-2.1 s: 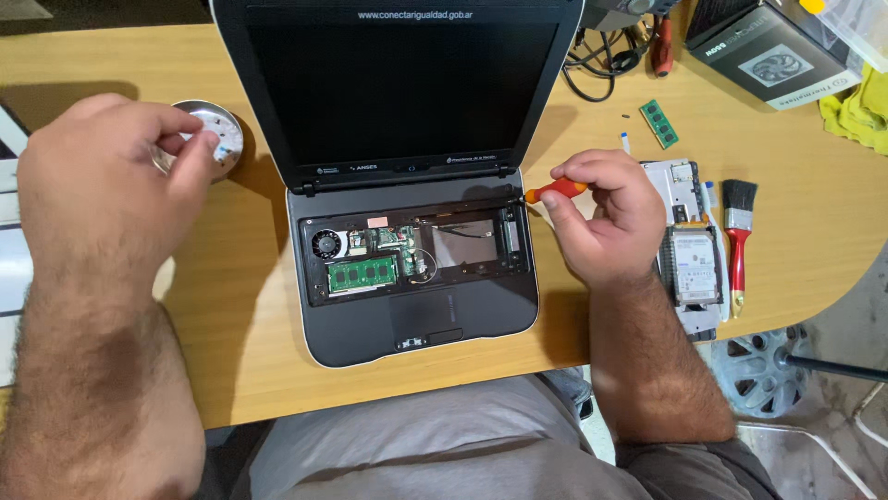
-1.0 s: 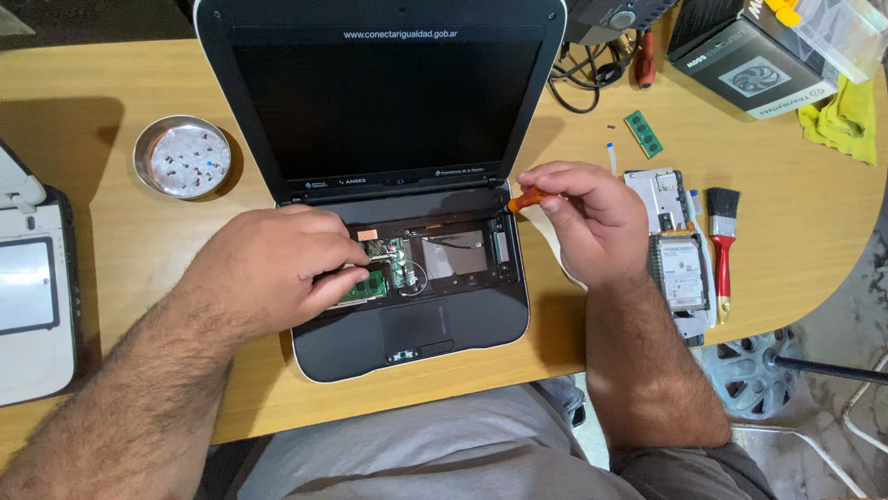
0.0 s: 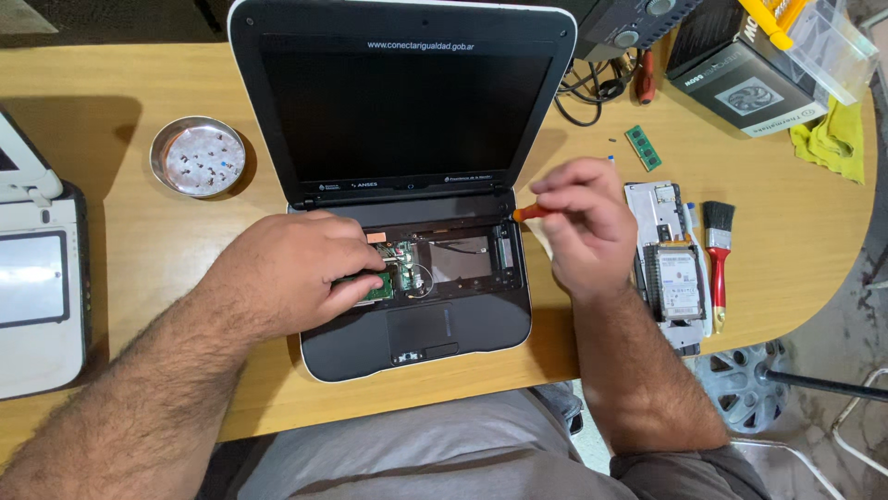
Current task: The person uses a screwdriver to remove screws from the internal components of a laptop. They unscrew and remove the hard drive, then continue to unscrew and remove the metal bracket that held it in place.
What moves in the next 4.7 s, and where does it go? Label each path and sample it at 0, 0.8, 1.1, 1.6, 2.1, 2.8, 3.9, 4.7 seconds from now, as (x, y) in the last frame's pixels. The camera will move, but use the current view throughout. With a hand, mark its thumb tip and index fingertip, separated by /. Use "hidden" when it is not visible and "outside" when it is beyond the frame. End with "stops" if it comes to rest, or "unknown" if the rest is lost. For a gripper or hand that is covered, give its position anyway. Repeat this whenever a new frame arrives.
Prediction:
red and orange screwdriver: (534, 211) (536, 205) (535, 203) (537, 202) (534, 204) (537, 200) (543, 200) (495, 248)
tiny screw: hidden hidden hidden hidden hidden hidden (505, 218) (429, 276)
left hand: (374, 283)/(373, 274) (375, 285)/(374, 274) (376, 285)/(377, 272) (376, 285)/(377, 271) (375, 286)/(376, 273) (375, 286)/(378, 272) (377, 288)/(377, 275) (426, 300)/(429, 272)
right hand: (546, 209)/(542, 202) (564, 199)/(542, 191) (558, 197)/(551, 184) (561, 201)/(545, 181) (560, 199)/(542, 188) (556, 201)/(556, 177) (567, 199)/(559, 182) (534, 246)/(542, 226)

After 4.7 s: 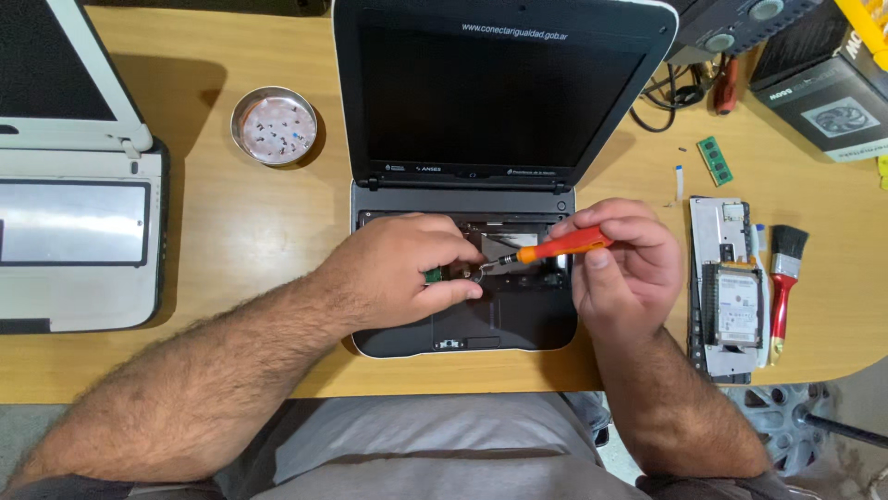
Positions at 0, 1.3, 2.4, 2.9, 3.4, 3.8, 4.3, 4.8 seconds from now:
red and orange screwdriver: (555, 247) (562, 234) (555, 238) (487, 242) (494, 209) (479, 217) (454, 211) (408, 203)
black netbook with exposed internals: (463, 200) (463, 200) (463, 200) (482, 202) stops
left hand: (476, 291)/(481, 264) (250, 122)/(248, 114) (346, 244)/(364, 222) (371, 274)/(382, 234) (385, 246)/(393, 220) (381, 245)/(385, 221) (370, 246)/(366, 216) (365, 244)/(362, 229)
right hand: (597, 249)/(609, 230) (593, 235)/(605, 225) (578, 241)/(594, 214) (506, 262)/(507, 229) (494, 226)/(533, 193) (490, 225)/(505, 202) (459, 216)/(468, 191) (409, 206)/(415, 184)

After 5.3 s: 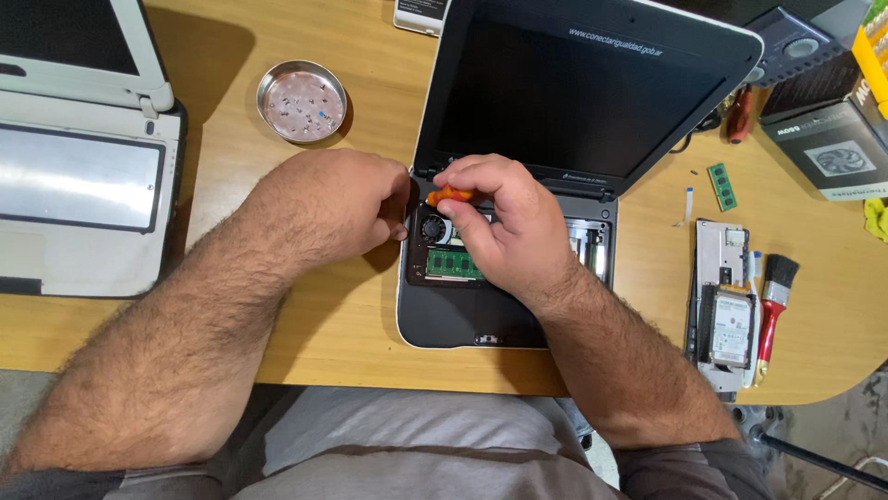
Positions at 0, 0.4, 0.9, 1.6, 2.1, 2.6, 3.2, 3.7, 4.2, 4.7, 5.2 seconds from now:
red and orange screwdriver: (447, 196) (437, 202) (444, 206) (446, 203) (441, 196) (452, 184) (454, 196) (449, 201) (456, 200) (459, 190) (474, 189)
left hand: (391, 231)/(388, 222) (399, 238)/(398, 210) (435, 216)/(449, 186) (440, 211)/(437, 188) (452, 202)/(438, 187) (437, 205)/(433, 185) (433, 205)/(439, 190) (437, 214)/(434, 199) (455, 215)/(452, 192) (444, 209)/(440, 179) (403, 202)/(412, 183)
right hand: (444, 199)/(454, 180) (442, 205)/(429, 183) (442, 209)/(426, 191) (449, 195)/(428, 184) (440, 204)/(438, 187) (449, 211)/(441, 184) (459, 201)/(442, 176) (458, 198)/(436, 182) (446, 210)/(446, 176) (456, 195)/(453, 160) (487, 185)/(478, 155)

